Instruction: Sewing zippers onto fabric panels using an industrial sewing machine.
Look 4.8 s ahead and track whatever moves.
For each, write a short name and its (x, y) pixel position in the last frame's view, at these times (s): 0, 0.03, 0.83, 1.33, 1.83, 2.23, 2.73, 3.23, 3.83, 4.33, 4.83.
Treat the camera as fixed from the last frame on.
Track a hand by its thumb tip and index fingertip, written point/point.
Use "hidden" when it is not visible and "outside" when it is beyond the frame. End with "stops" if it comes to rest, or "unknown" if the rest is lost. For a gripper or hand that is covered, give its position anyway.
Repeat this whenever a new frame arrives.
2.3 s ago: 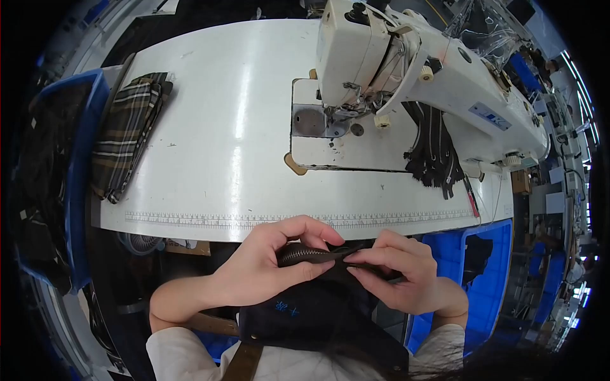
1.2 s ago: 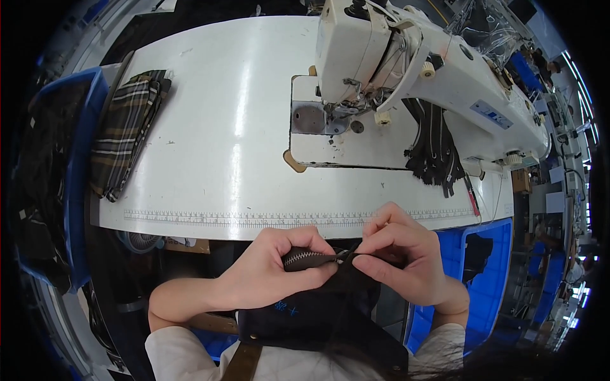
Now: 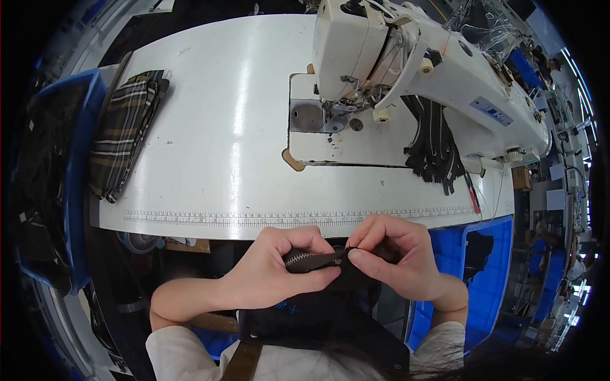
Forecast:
dark fabric panel with sewn zipper: (343, 268) (343, 267) (336, 266) (363, 221) (499, 263) (473, 249) (473, 249) (473, 249) (473, 249) (459, 248) (480, 251)
plaid fabric panel: (126, 131) (126, 131) (126, 131) (126, 131) (126, 131) (126, 131) (126, 131) (122, 124) (127, 119) (133, 107) (128, 116)
left hand: (333, 274)/(328, 269) (333, 274)/(328, 269) (318, 264)/(319, 266) (318, 199)/(320, 182) (385, 239)/(388, 227) (349, 229)/(349, 229) (335, 249)/(341, 252) (128, 143)/(126, 144) (121, 147)/(118, 143) (115, 140)/(112, 145) (115, 141)/(112, 137)
right hand: (353, 259)/(360, 256) (352, 257)/(359, 256) (346, 251)/(352, 252) (317, 301)/(379, 242) (497, 291)/(511, 270) (451, 279)/(464, 259) (440, 254)/(448, 244) (427, 218)/(430, 213) (448, 217)/(451, 224) (448, 261)/(451, 267) (467, 204)/(470, 209)

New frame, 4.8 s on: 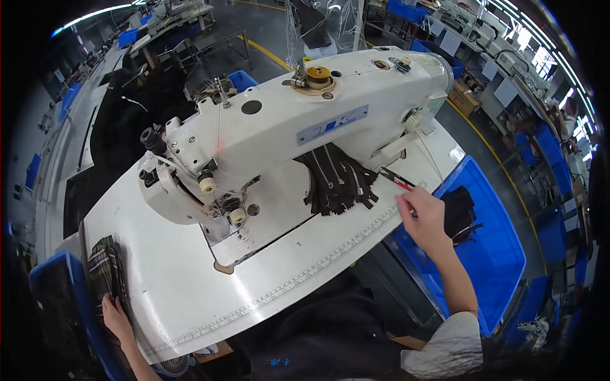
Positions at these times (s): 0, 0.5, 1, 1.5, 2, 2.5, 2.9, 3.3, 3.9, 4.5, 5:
plaid fabric panel: (108, 276) (114, 282) (179, 270) (175, 270) (176, 270) (176, 273) (176, 273) (176, 273) (178, 270) (175, 275) (172, 274)
dark zipper with metal teeth: hidden hidden hidden hidden (352, 173) (295, 219) (281, 240) (294, 280) (282, 262) (257, 267) (259, 261)
left hand: (109, 299)/(105, 297) (101, 296)/(100, 296) (193, 308)/(187, 299) (222, 269)/(219, 243) (226, 265)/(215, 236) (266, 281)/(270, 260) (277, 309)/(285, 307) (265, 321)/(259, 319) (220, 270)/(220, 247) (230, 269)/(224, 242) (225, 245)/(215, 223)
right hand: (398, 198)/(404, 201) (342, 177)/(347, 165) (338, 172)/(344, 167) (345, 144)/(347, 136) (346, 164)/(344, 160) (291, 257)/(281, 250) (302, 290)/(280, 264) (305, 244)/(275, 227) (289, 262)/(272, 252) (263, 258)/(243, 251) (264, 255)/(242, 249)

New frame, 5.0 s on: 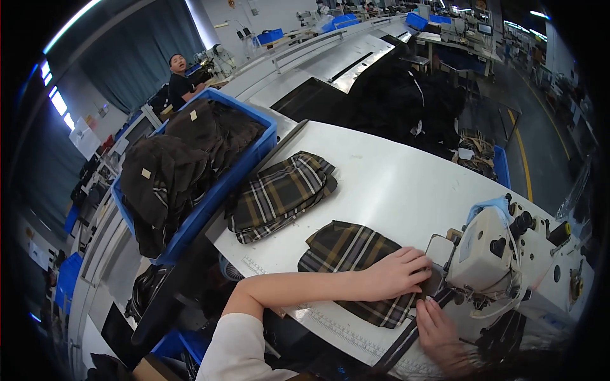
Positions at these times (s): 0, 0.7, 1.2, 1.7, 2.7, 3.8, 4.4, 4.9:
plaid fabric panel: (360, 267) (366, 274) (368, 264) (363, 267) (373, 270) stops
left hand: (412, 293)/(428, 275) (416, 278)/(423, 266) (422, 275)/(430, 266) (405, 307)/(411, 299) (393, 310)/(415, 289) (399, 299)/(404, 295) (397, 296)/(402, 295) (368, 316)/(400, 306)
right hand: (422, 329)/(418, 311) (421, 324)/(418, 305) (426, 320)/(420, 304) (430, 313)/(417, 303) (418, 332)/(417, 310) (419, 326)/(418, 305) stops

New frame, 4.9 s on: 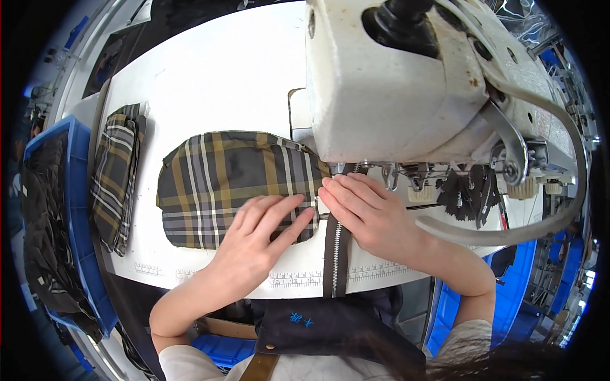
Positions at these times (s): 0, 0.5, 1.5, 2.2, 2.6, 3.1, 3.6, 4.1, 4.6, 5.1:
plaid fabric panel: (238, 188) (235, 184) (232, 180) (238, 187) (228, 150) (233, 152) (235, 152) (232, 156) stops
dark zipper with metal teeth: (338, 229) (339, 229) (340, 229) (343, 228) (332, 215) (324, 221) (325, 220) (322, 221) stops
left hand: (273, 240)/(300, 209) (273, 215)/(278, 204) (291, 203)/(298, 190) (279, 217)/(307, 194) (270, 176)/(293, 147) (291, 182)/(301, 157) (296, 180)/(305, 159) (299, 181)/(308, 160) (295, 184)/(298, 168) (299, 185)/(299, 169)
right hand: (346, 217)/(323, 191) (347, 218)/(324, 193) (347, 216)/(325, 192) (353, 215)/(335, 190) (354, 248)/(335, 231) (335, 219)/(317, 199) (338, 214)/(320, 194) (338, 212)/(319, 195) (333, 217)/(317, 197) (333, 219)/(317, 197)

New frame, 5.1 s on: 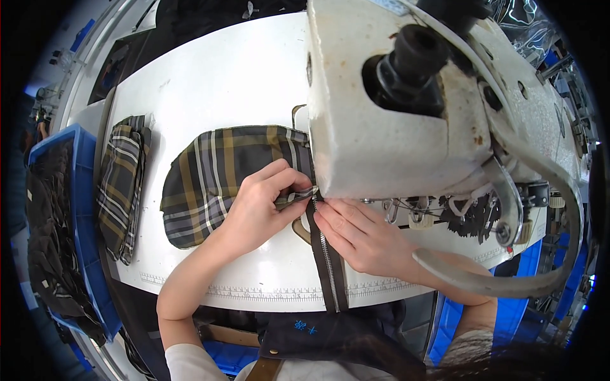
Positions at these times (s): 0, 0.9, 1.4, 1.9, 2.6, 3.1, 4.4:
left hand: (303, 203)/(303, 187) (306, 202)/(305, 188) (302, 201)/(302, 189) (302, 202)/(302, 188) (288, 217)/(309, 194) (290, 219)/(305, 199) (296, 221)/(306, 201)
right hand: (336, 235)/(321, 215) (336, 236)/(320, 216) (340, 235)/(326, 216) (337, 236)/(323, 215) (338, 235)/(330, 222) stops

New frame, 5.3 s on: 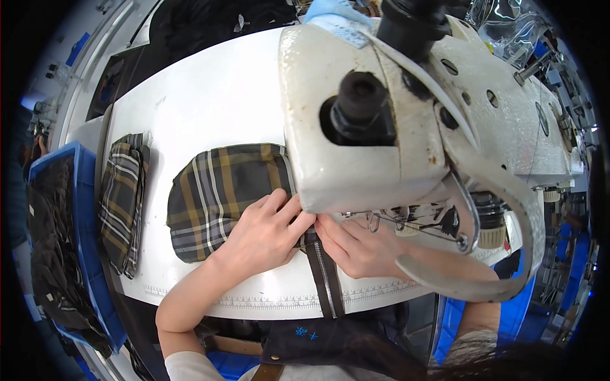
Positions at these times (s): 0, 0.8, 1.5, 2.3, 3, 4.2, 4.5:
plaid fabric panel: (238, 198) (225, 185) (224, 186) (212, 191) (189, 203) (187, 211) (190, 217)
dark zipper with metal teeth: (317, 250) (339, 245) (338, 244) (337, 245) hidden hidden (323, 253)
left hand: (290, 235)/(303, 215) (295, 209)/(303, 203) (299, 207)/(309, 198) (299, 219)/(315, 204) (288, 218)/(295, 197) (302, 205)/(308, 192) (297, 209)/(301, 201)
right hand: (336, 235)/(323, 220) (351, 223)/(338, 209) (348, 227)/(339, 208) (341, 234)/(337, 224) (348, 238)/(334, 224) (353, 240)/(346, 225) (352, 245)/(348, 239)

